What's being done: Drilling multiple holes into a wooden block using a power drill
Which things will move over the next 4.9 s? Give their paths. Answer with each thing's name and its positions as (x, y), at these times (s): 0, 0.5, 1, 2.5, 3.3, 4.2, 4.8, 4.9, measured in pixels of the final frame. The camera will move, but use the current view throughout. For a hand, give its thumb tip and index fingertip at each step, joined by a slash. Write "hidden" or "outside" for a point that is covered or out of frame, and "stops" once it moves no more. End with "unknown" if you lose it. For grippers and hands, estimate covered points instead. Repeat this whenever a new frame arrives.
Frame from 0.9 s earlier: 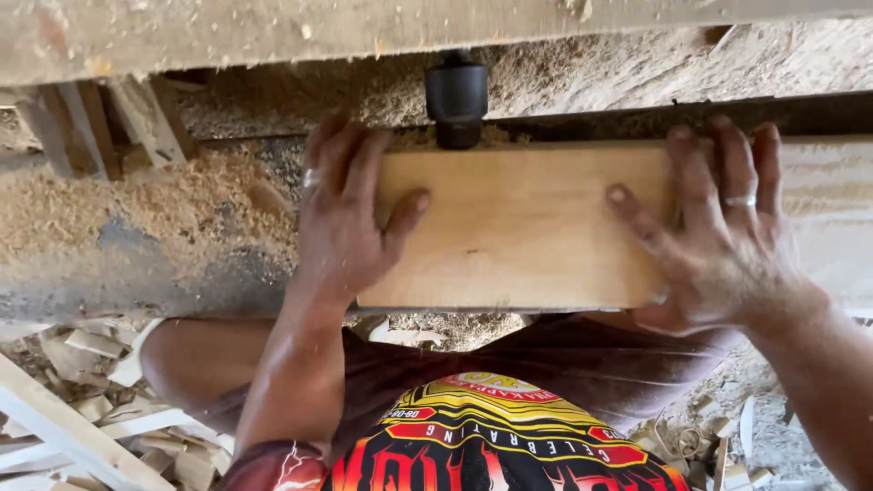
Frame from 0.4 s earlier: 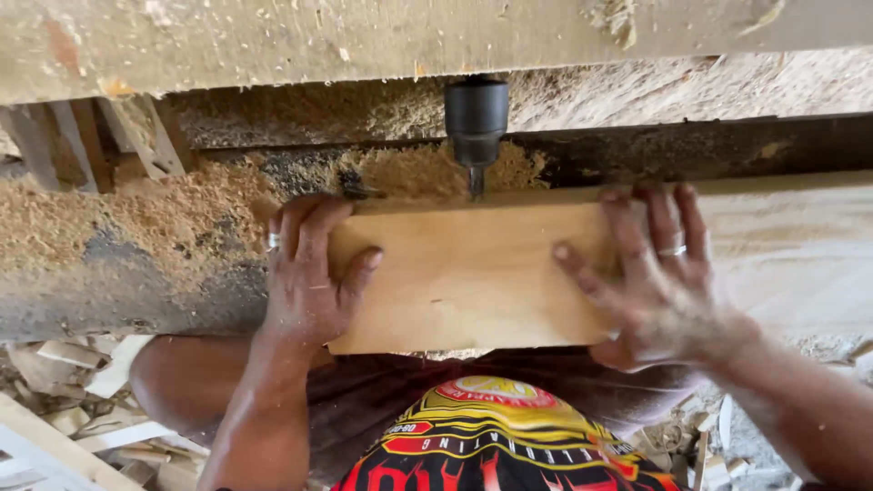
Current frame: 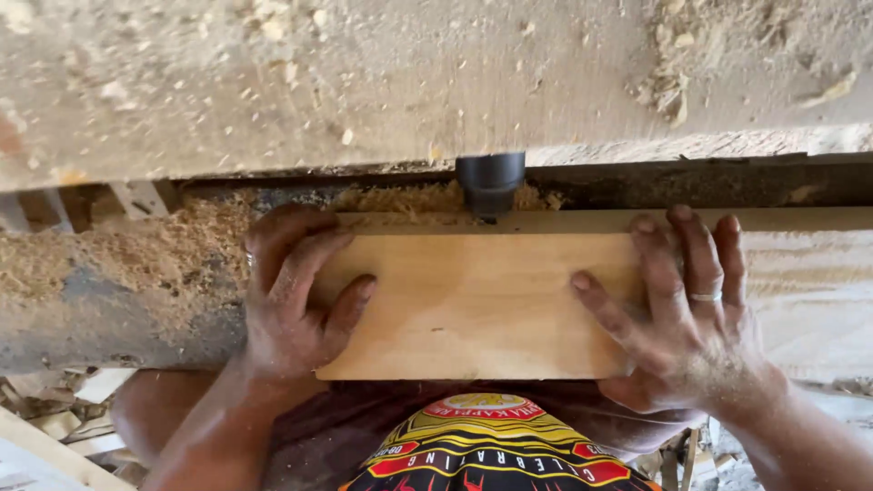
long pale wooden plank: (566, 301) (585, 283) (620, 300) (622, 290) (633, 298) stops
left hand: (373, 275)/(346, 233) (371, 260)/(320, 172) (403, 318)/(342, 205) (467, 341)/(377, 191) (494, 349)/(399, 191) (497, 344)/(406, 189) (498, 349)/(406, 190) (499, 353)/(404, 190)
right hand: (582, 369)/(577, 273) (613, 364)/(593, 263) (618, 380)/(633, 277) (666, 360)/(673, 289) (697, 364)/(696, 289) (684, 353)/(710, 270) (687, 357)/(698, 288) (689, 359)/(701, 297)

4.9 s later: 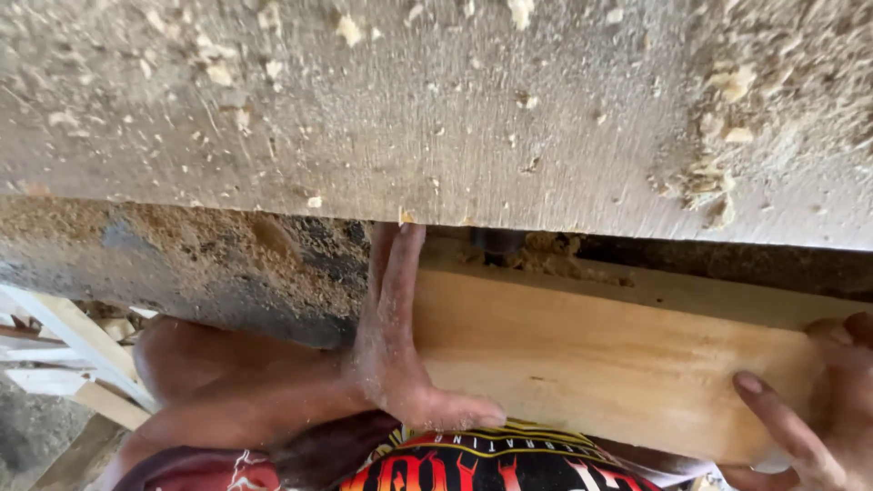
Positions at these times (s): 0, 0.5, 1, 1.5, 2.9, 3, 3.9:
long pale wooden plank: (657, 371) (684, 389) (654, 421) (665, 394) (671, 383) (670, 394) (652, 402)
left hand: (498, 412)/(415, 233) (506, 405)/(411, 235) (492, 394)/(402, 271) (513, 370)/(424, 270) (500, 342)/(422, 232) (496, 355)/(421, 247) (466, 347)/(422, 283)
right hand: (718, 439)/(747, 378) (737, 442)/(780, 347) (699, 476)/(721, 381) (715, 434)/(729, 383) (696, 461)/(720, 350) (686, 464)/(714, 362) (663, 448)/(676, 366)

